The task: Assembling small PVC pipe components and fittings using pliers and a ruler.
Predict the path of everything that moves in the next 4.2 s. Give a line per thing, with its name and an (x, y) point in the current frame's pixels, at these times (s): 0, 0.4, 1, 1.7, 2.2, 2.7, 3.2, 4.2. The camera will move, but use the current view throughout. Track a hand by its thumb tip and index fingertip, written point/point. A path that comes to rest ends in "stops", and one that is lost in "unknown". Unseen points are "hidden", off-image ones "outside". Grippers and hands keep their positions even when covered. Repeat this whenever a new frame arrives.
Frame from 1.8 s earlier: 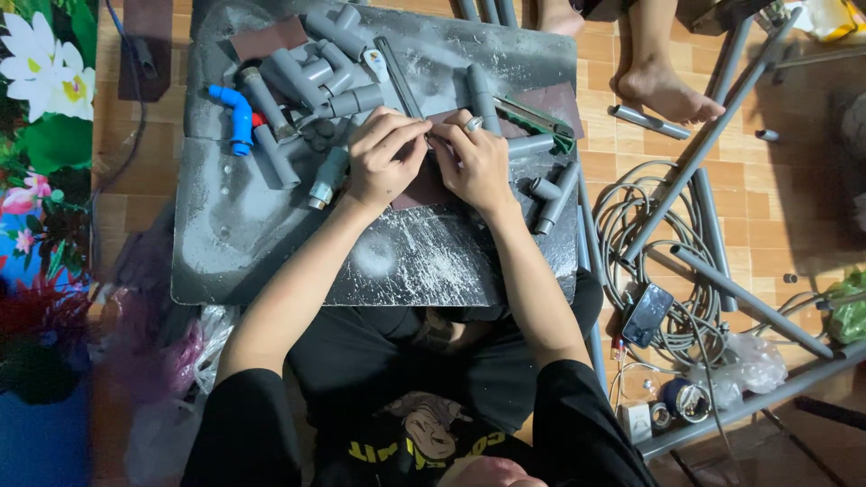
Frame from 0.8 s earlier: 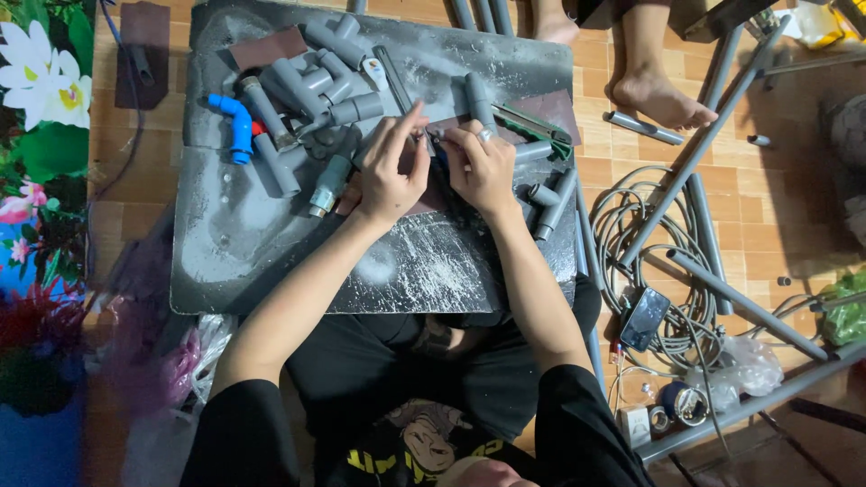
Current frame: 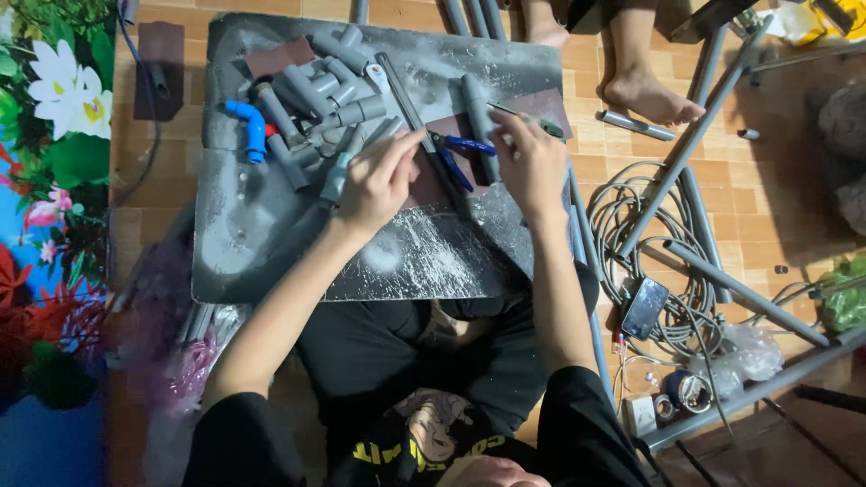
paint-speckled dark low table: (383, 162) (383, 162) (383, 162) (383, 162) (383, 162) (383, 162) (383, 162) (399, 147)
left hand: (411, 148)/(419, 133) (360, 283)/(372, 270) (400, 305)/(375, 257) (412, 299)/(395, 263) (371, 287)/(402, 267) (377, 299)/(407, 283) (375, 298)/(405, 283) (393, 272)/(424, 258)
right hand: (491, 135)/(492, 114) (648, 311)/(662, 309) (570, 374)/(572, 379) (566, 391)/(565, 389) (586, 402)/(580, 395) (633, 348)/(617, 336) (634, 371)/(615, 351) (571, 241)/(583, 226)

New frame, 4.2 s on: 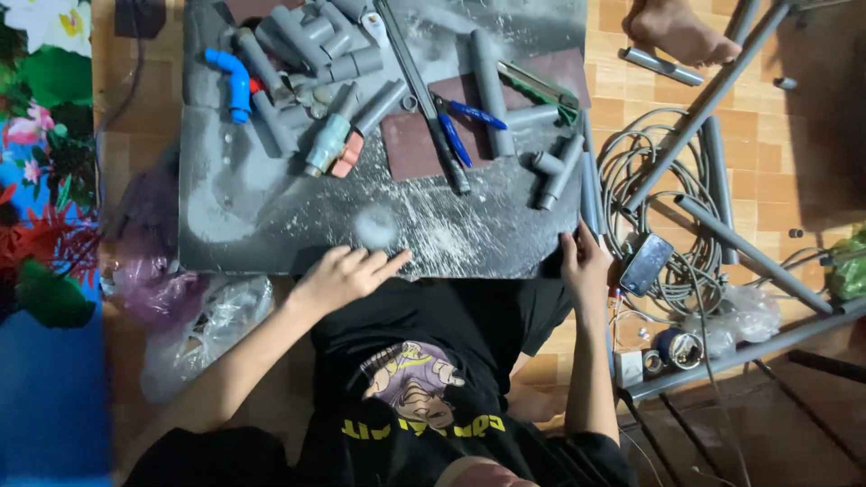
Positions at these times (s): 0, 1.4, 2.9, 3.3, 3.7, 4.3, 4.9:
blue-handled cutting pliers: (457, 119) (447, 138) (446, 144) (442, 147) (446, 141) (449, 151) (448, 157)
small gray PVC ring: (409, 103) hidden (412, 119) (413, 110) (412, 112) (418, 126) (418, 123)
left hand: (376, 264)/(409, 251) (413, 132)/(404, 129) (411, 112)/(417, 101) (411, 109)/(415, 85) (409, 110)/(411, 87) (422, 129)/(420, 112) (419, 124)/(421, 109)
right hand: (567, 234)/(581, 218) (442, 163)/(468, 143) (450, 147)/(436, 137) (444, 148)/(432, 140) (444, 141)/(429, 136) (449, 154)/(436, 145) (447, 159)/(435, 145)

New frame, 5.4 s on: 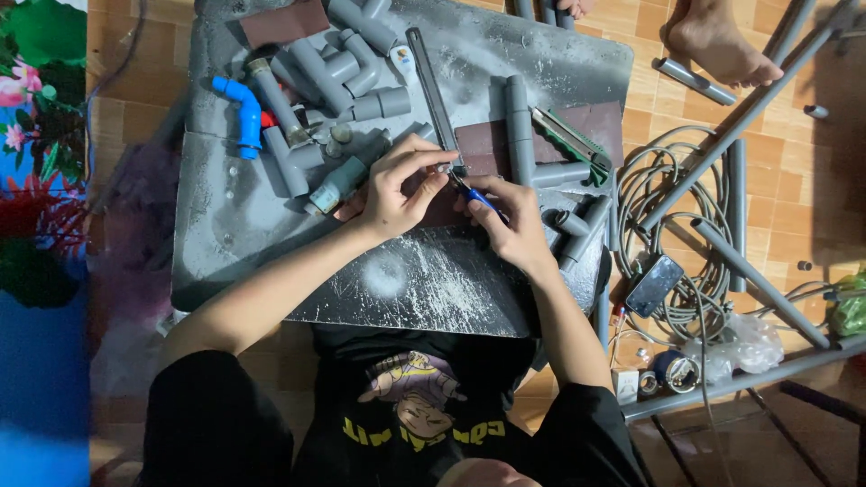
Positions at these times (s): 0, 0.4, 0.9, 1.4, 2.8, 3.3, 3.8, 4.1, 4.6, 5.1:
blue-handled cutting pliers: (475, 198) (474, 196) (476, 201) (475, 199) (478, 213) (476, 235) (476, 235) (476, 235) (476, 235) (470, 228)
small gray PVC ring: (445, 168) (446, 170) (464, 173) (471, 172) hidden (461, 201) stops
left hand: (449, 175)/(454, 155) (450, 175)/(454, 159) (448, 175)/(453, 163) (444, 174)/(452, 166) (450, 194)/(452, 192) (428, 173)/(443, 166) (549, 9)/(580, 13) (517, 111)/(530, 100) (431, 164)/(442, 161) (444, 216)/(442, 202)
right hand: (473, 204)/(461, 185) (473, 203)/(464, 187) (472, 207)/(467, 194) (475, 204)/(462, 195) (463, 237)/(464, 203) (527, 203)/(526, 189) (534, 122)/(532, 124) (494, 200)/(516, 194) (501, 210)/(520, 206) (475, 235)/(498, 213)

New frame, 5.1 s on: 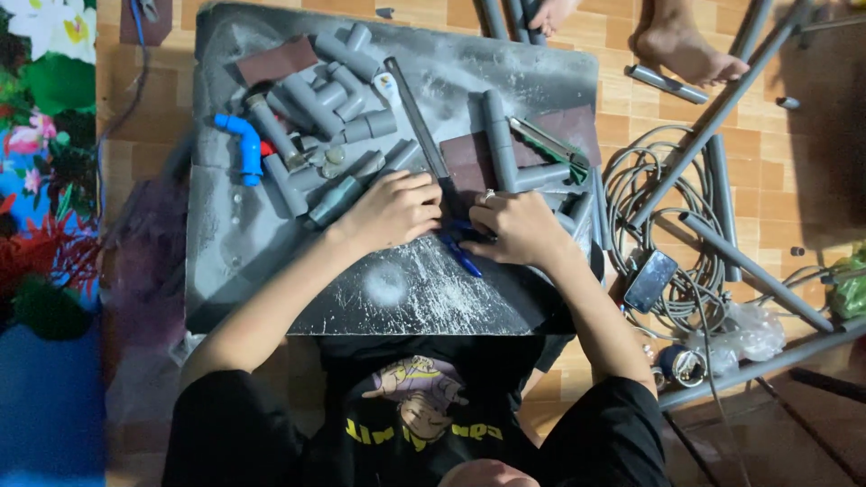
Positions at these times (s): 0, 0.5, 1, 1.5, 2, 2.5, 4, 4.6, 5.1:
blue-handled cutting pliers: (459, 242) (454, 227) (465, 206) (454, 214) (455, 210) (471, 211) stops
left hand: (434, 233)/(432, 219) (422, 210)/(436, 192) (435, 202)/(437, 190) (429, 195)/(436, 186) (432, 199)/(435, 187) (413, 165)/(427, 156) (696, 415)/(674, 397) (456, 208)/(451, 198) (446, 202)/(449, 196)
right hand: (466, 249)/(486, 226) (472, 228)/(475, 216) (479, 205)/(487, 198) (463, 214)/(472, 204) (444, 222)/(479, 213) (500, 211)/(512, 213) (360, 350)/(360, 332) (460, 259)/(476, 250) (452, 227)/(485, 216)

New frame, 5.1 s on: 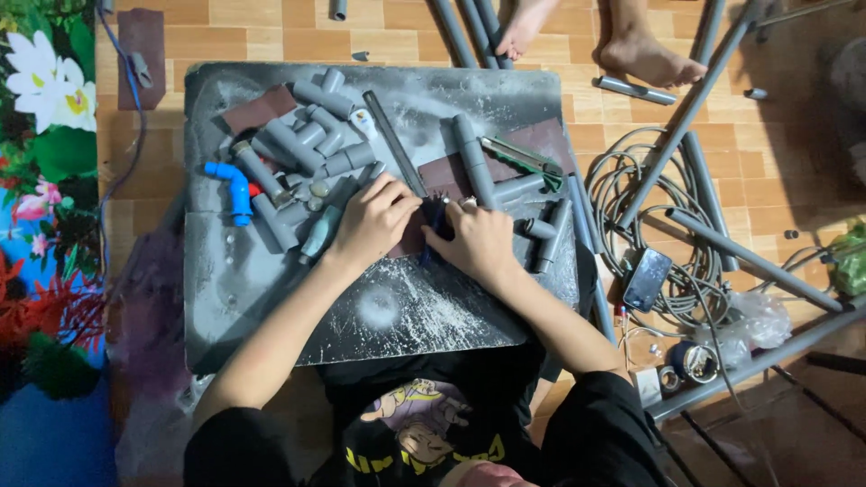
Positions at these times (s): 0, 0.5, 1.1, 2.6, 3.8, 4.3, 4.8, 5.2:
small gray PVC ring: hidden hidden hidden (395, 178) (410, 190) (412, 195) (410, 198) (400, 201)
left hand: (415, 210)/(417, 204) (408, 205)/(412, 198) (410, 204)/(415, 194) (388, 190)/(376, 159) (403, 200)/(389, 167) (402, 199)/(397, 196) (405, 199)/(398, 196) (397, 198)/(399, 192)
right hand: (425, 234)/(455, 220) (426, 235)/(452, 219) (431, 231)/(452, 220) (436, 215)/(435, 205) (434, 216)/(435, 212) (433, 217)/(433, 216) (431, 220)/(434, 210) (438, 224)/(435, 221)

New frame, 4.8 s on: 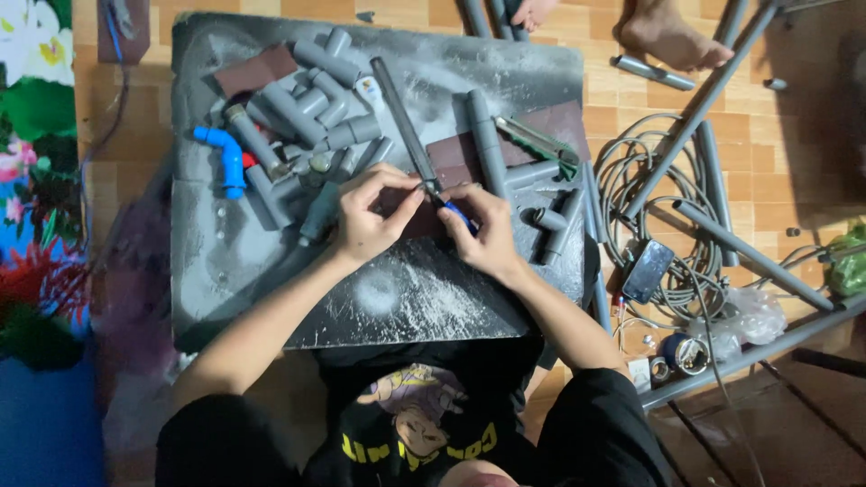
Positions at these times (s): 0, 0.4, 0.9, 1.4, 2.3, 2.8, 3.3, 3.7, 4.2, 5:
small gray PVC ring: (424, 185) (415, 188) (426, 178) (427, 184) (403, 165) (411, 173) (409, 176) (412, 175) stops
left hand: (419, 187)/(412, 184) (410, 185)/(413, 179) (414, 182)/(419, 175) (416, 187)/(423, 176) (393, 169)/(396, 158) (403, 179)/(402, 171) stops
right hand: (444, 210)/(447, 199) (451, 214)/(448, 211) (456, 206)/(462, 189) (452, 210)/(458, 193) (442, 202)/(452, 176) (445, 196)/(453, 171) (442, 197)/(452, 172) stops

